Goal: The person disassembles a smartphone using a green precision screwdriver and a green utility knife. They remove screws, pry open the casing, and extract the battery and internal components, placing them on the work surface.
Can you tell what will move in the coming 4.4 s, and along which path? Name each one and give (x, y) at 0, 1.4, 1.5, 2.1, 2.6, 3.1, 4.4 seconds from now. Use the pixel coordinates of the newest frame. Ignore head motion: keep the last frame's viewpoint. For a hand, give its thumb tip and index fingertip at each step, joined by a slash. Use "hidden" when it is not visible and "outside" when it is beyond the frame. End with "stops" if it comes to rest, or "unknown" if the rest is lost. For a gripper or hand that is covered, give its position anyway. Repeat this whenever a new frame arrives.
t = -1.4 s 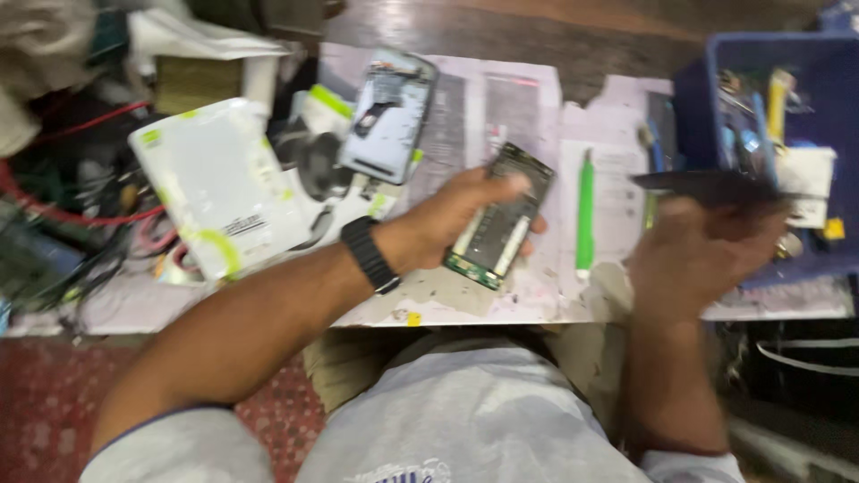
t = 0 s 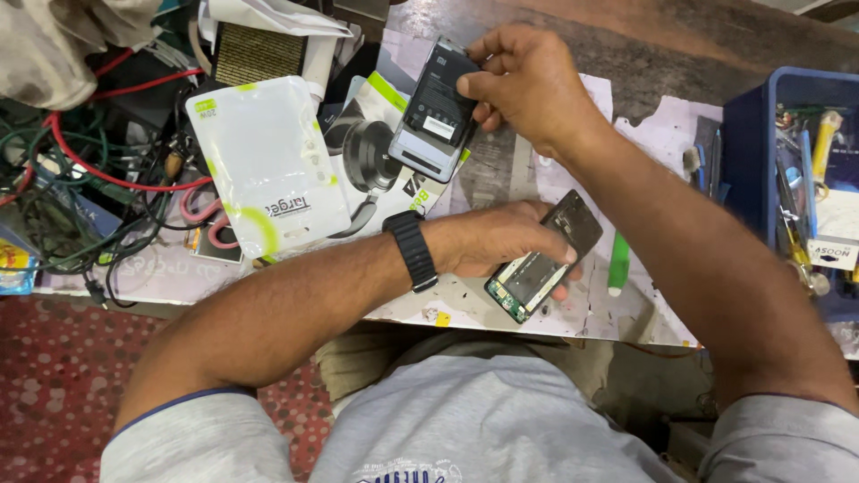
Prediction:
opened smartphone with exposed circuit boards: (544, 256) (560, 224) (562, 224) (560, 226) (562, 227) (562, 226) (566, 232)
left hand: (568, 255)/(577, 251) (536, 244)/(580, 200) (536, 244)/(583, 197) (537, 244)/(581, 199) (537, 245)/(584, 201) (542, 243)/(586, 196) (541, 249)/(592, 208)
right hand: (464, 84)/(468, 63) (590, 236)/(616, 196) (590, 236)/(611, 199) (593, 240)/(613, 205) (630, 233)/(651, 212) (617, 245)/(637, 211) (621, 250)/(638, 242)

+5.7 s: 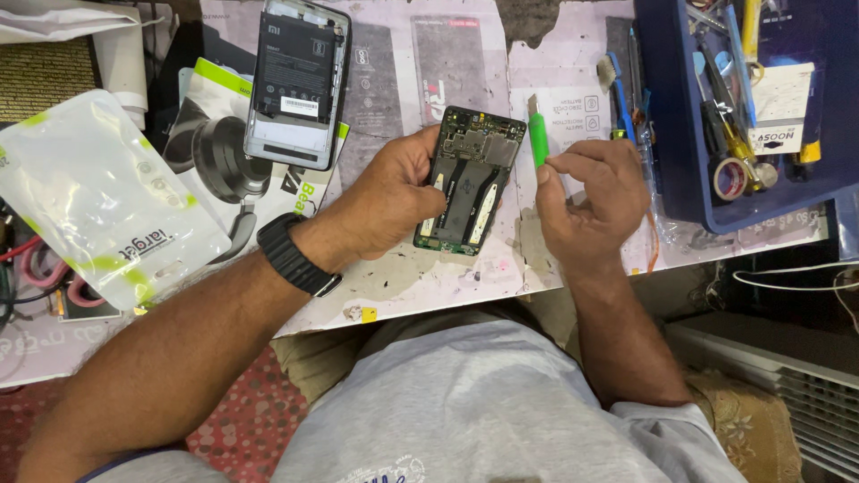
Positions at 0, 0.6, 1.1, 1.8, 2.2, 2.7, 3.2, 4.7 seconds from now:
left hand: (450, 206)/(489, 151) (450, 206)/(490, 151) (449, 209)/(491, 151) (451, 209)/(492, 153) (448, 206)/(486, 148) (447, 206)/(485, 147) (448, 204)/(486, 147) (436, 195)/(475, 138)
right hand: (547, 168)/(555, 161) (549, 168)/(557, 162) (548, 168)/(558, 161) (546, 168)/(553, 162) (545, 168)/(551, 162) (547, 168)/(553, 164) (475, 185)/(485, 151) (466, 261)/(450, 244)

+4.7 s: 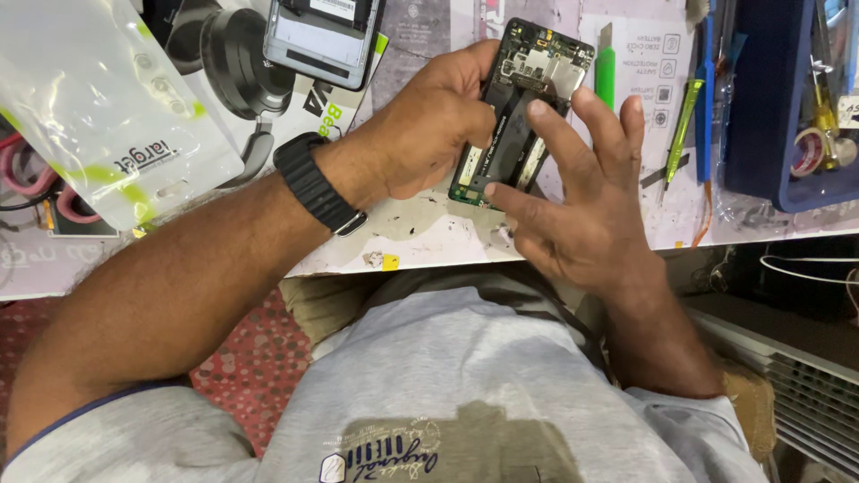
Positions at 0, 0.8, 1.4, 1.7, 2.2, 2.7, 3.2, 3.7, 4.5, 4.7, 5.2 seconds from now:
opened smartphone with exposed circuit boards: (519, 117) (526, 116) (523, 120) (526, 123) (519, 110) (520, 119) (522, 122) (538, 103) (518, 85) (520, 88) (517, 75)
green utility knife: (605, 87) (605, 87) (605, 87) (605, 87) (605, 87) (605, 108) (626, 106) (633, 83) (605, 213) (758, 222) (610, 256)
left hand: (491, 137)/(548, 72) (490, 89)/(543, 64) (482, 96)/(533, 64) (484, 91)/(528, 78) (493, 106)/(543, 57) (502, 141)/(537, 68) (500, 147)/(539, 83) (519, 158)/(539, 81) (523, 126)/(541, 21) (523, 133)/(547, 74) (519, 139)/(528, 103)
right hand: (510, 216)/(497, 195) (540, 222)/(535, 193) (531, 211)/(543, 195) (531, 214)/(543, 195) (629, 145)/(647, 125) (612, 132)/(626, 134) (570, 122)/(584, 100) (578, 83)/(585, 89) (609, 230)/(605, 178) (740, 272)/(690, 182) (577, 235)/(594, 216)

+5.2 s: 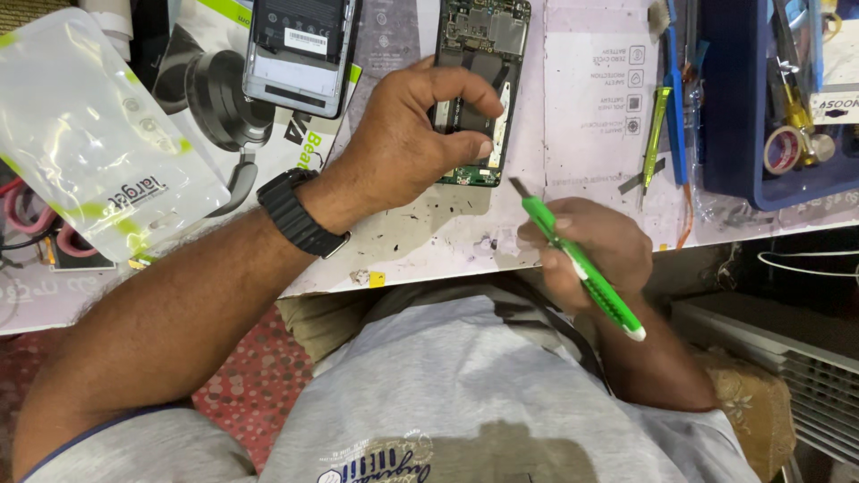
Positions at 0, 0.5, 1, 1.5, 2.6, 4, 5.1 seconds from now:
green utility knife: (577, 259) (555, 249) (564, 246) (554, 249) (541, 254) (542, 250) (562, 245)
right hand: (548, 240)/(561, 221) (527, 241)/(527, 229) (531, 240)/(530, 225) (526, 237)/(520, 232) (513, 257)/(510, 236) (515, 248)/(509, 239) (533, 246)/(527, 229)

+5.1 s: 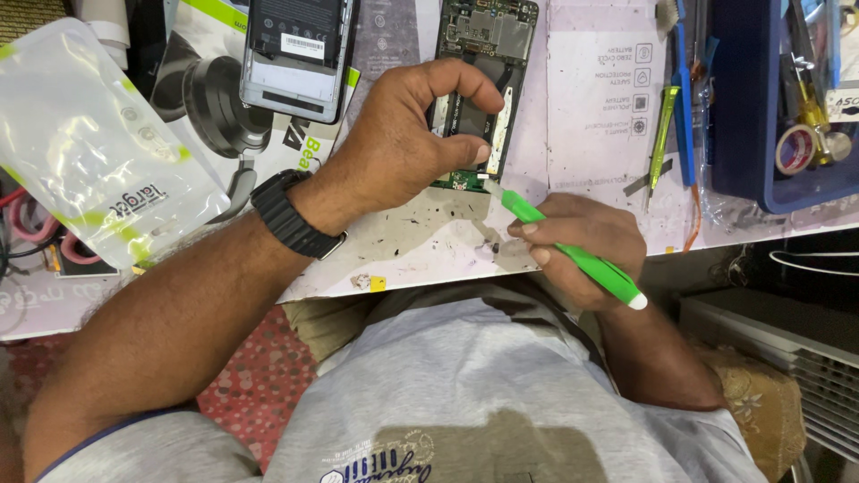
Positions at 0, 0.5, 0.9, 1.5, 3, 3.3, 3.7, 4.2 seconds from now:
green utility knife: (565, 244) (576, 256) (581, 245) (580, 243) (591, 214) (594, 209) (601, 204) (594, 211)
left hand: (490, 153)/(498, 112) (485, 152)/(494, 110) (484, 153)/(493, 111) (485, 153)/(494, 110) (487, 167)/(504, 78) (492, 167)/(509, 72) stops
right hand: (536, 244)/(529, 228) (548, 253)/(540, 230) (557, 246)/(542, 217) (555, 243)/(540, 217) (583, 226)/(561, 198) (588, 223)/(564, 193) (601, 209)/(569, 186) (585, 226)/(564, 197)

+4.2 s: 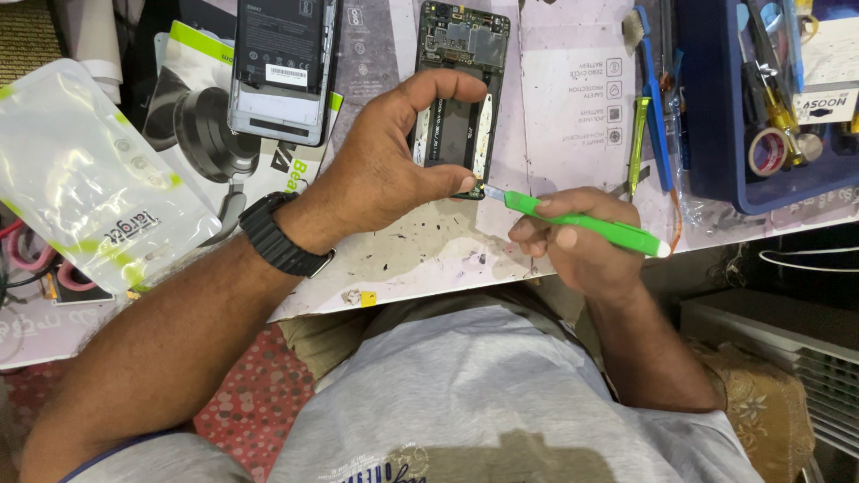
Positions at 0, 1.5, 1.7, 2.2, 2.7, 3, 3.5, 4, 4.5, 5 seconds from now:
green utility knife: (574, 220) (563, 250) (564, 248) (571, 241) (579, 237) (576, 240) (552, 272) (544, 270) (527, 270) (509, 268)
right hand: (567, 235)/(545, 207) (542, 257)/(554, 216) (543, 256)/(551, 215) (558, 242)/(556, 213) (566, 231)/(557, 207) (566, 236)/(562, 207) (520, 251)/(527, 248) (514, 243)/(520, 242) (501, 254)/(503, 244) (490, 264)/(497, 235)

